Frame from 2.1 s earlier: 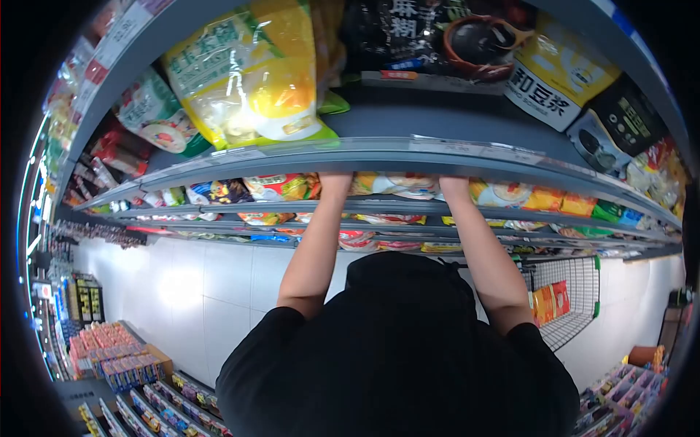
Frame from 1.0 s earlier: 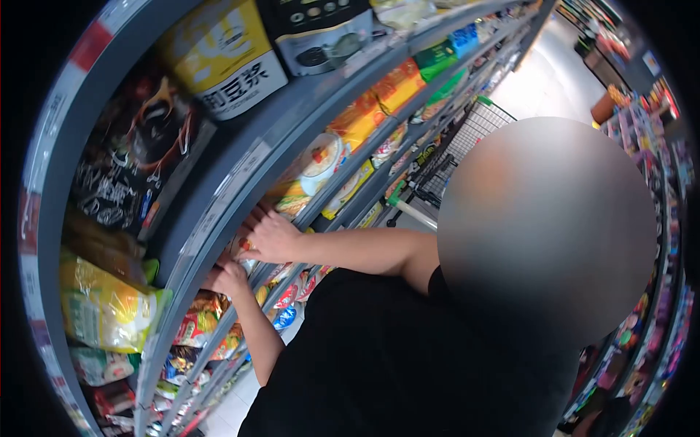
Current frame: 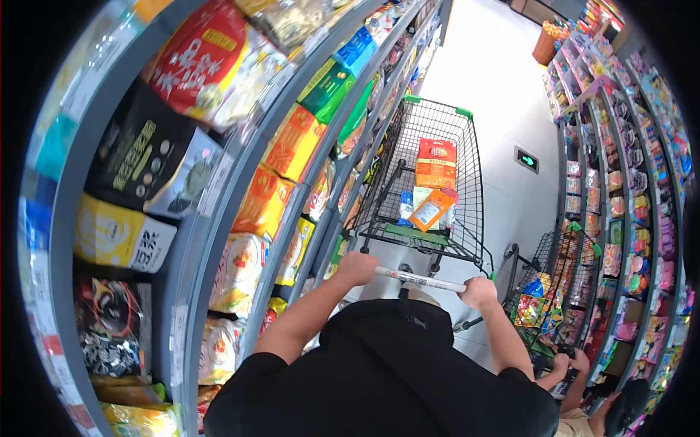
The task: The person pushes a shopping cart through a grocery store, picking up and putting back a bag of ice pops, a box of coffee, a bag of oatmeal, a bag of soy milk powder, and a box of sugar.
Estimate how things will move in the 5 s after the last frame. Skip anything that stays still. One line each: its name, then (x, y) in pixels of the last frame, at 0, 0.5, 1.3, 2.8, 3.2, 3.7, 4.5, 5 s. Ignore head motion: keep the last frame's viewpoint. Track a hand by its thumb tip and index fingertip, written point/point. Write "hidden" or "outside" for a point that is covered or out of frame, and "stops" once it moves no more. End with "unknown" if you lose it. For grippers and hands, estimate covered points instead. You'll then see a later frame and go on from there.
green-trimmed wire shopping cart: (427, 186) (451, 155) (458, 111) (461, 102) (465, 93) (493, 74) stops
red and orange soy milk powder bag: (436, 164) (436, 164) (436, 164) (456, 150) (447, 134) (418, 126) (408, 126) (450, 91)
left hand: (373, 273)/(371, 267) (391, 229)/(385, 227) (409, 178)/(404, 177) (422, 150)/(418, 148) (425, 154)/(418, 149) (421, 90)/(414, 84) (402, 107)/(389, 90) (485, 93)/(472, 54)
right hand: (460, 293)/(467, 291) (475, 255)/(478, 259) (487, 145)/(490, 154) (463, 123)/(463, 127) (472, 97)/(473, 101) (460, 84)/(462, 82) (440, 81)/(431, 77) unknown

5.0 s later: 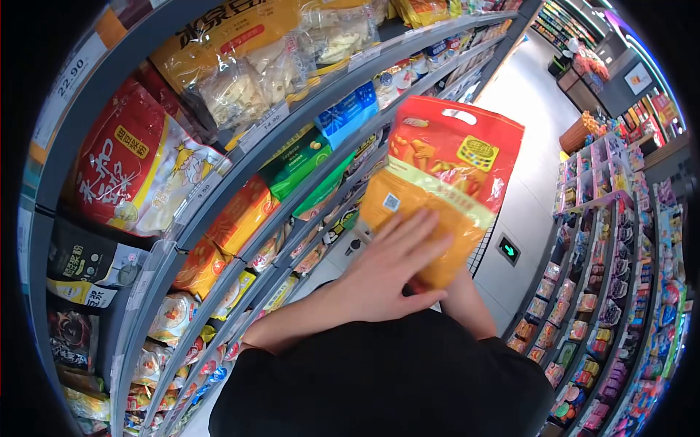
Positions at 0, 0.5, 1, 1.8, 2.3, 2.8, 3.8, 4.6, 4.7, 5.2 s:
red and orange soy milk powder bag: (443, 188) (432, 196) (425, 193) (426, 196) (386, 212) (301, 237) (246, 221) (240, 230) (238, 230) (243, 206)
left hand: (437, 293)/(451, 235) (403, 270)/(409, 220) (400, 270)/(399, 217) unknown

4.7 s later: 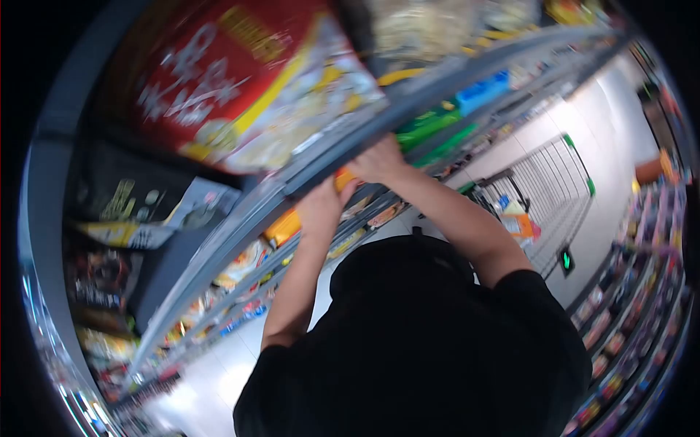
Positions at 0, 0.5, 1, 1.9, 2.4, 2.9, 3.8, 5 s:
green-trimmed wire shopping cart: (530, 202) (530, 202) (544, 214) (575, 194) (589, 172) (602, 160) (617, 147) (629, 120)
red and orange soy milk powder bag: (345, 178) (357, 152) (357, 152) (357, 152) (357, 152) (357, 152) hidden hidden
left hand: (357, 181)/(329, 163) (393, 198)/(368, 157) (474, 249)/(497, 226) (526, 194)/(521, 192) (555, 173)/(551, 170) (577, 159)/(573, 157) (598, 141)/(594, 139) (619, 112)/(616, 111)
right hand: (338, 152)/(338, 132) (459, 220)/(479, 195) (510, 309)/(519, 303) (558, 273)/(556, 275) (586, 246)/(585, 247) (605, 225)/(604, 227) (623, 198)/(621, 199) (639, 159)/(638, 162)

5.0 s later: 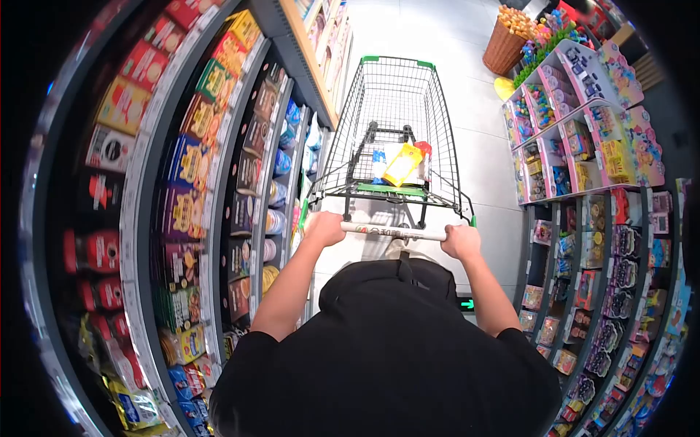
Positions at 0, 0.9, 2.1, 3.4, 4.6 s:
green-trimmed wire shopping cart: (392, 142) (401, 43) outside outside outside
left hand: (340, 228)/(337, 226) (362, 95)/(358, 95) (378, 12)/(376, 15) outside outside
right hand: (448, 240)/(451, 237) (455, 109)/(458, 110) (446, 21)/(448, 25) outside outside

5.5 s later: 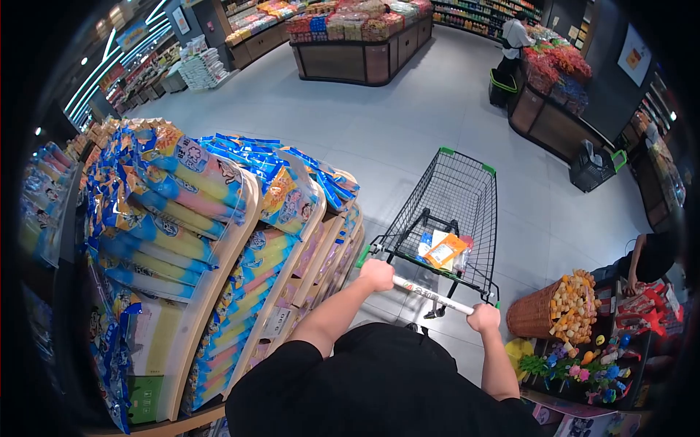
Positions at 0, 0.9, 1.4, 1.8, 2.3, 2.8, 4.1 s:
green-trimmed wire shopping cart: (443, 224) (407, 279) (390, 338) (378, 386) (358, 433) outside outside
left hand: (387, 282)/(386, 279) (343, 333)/(343, 328) (316, 374)/(317, 369) (307, 413)/(308, 407) outside outside outside
right hand: (474, 315)/(474, 314) (435, 369)/(438, 365) (405, 413)/(408, 407) outside outside outside outside

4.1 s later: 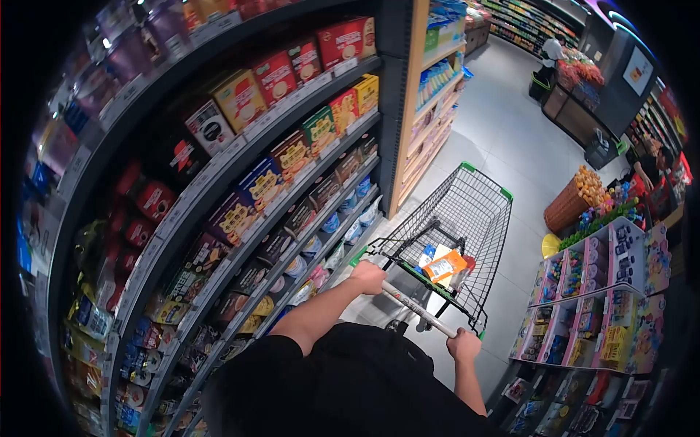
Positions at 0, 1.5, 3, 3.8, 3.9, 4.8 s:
green-trimmed wire shopping cart: (448, 240) (331, 345) (263, 411) (247, 414) (248, 414) (277, 393)
left hand: (376, 287)/(376, 283) (271, 358)/(274, 355) (223, 418)/(226, 414) (210, 417)/(212, 414) (210, 417)/(213, 414) (229, 404)/(232, 400)
right hand: (455, 338)/(458, 336) (341, 418)/(341, 419) outside outside outside outside

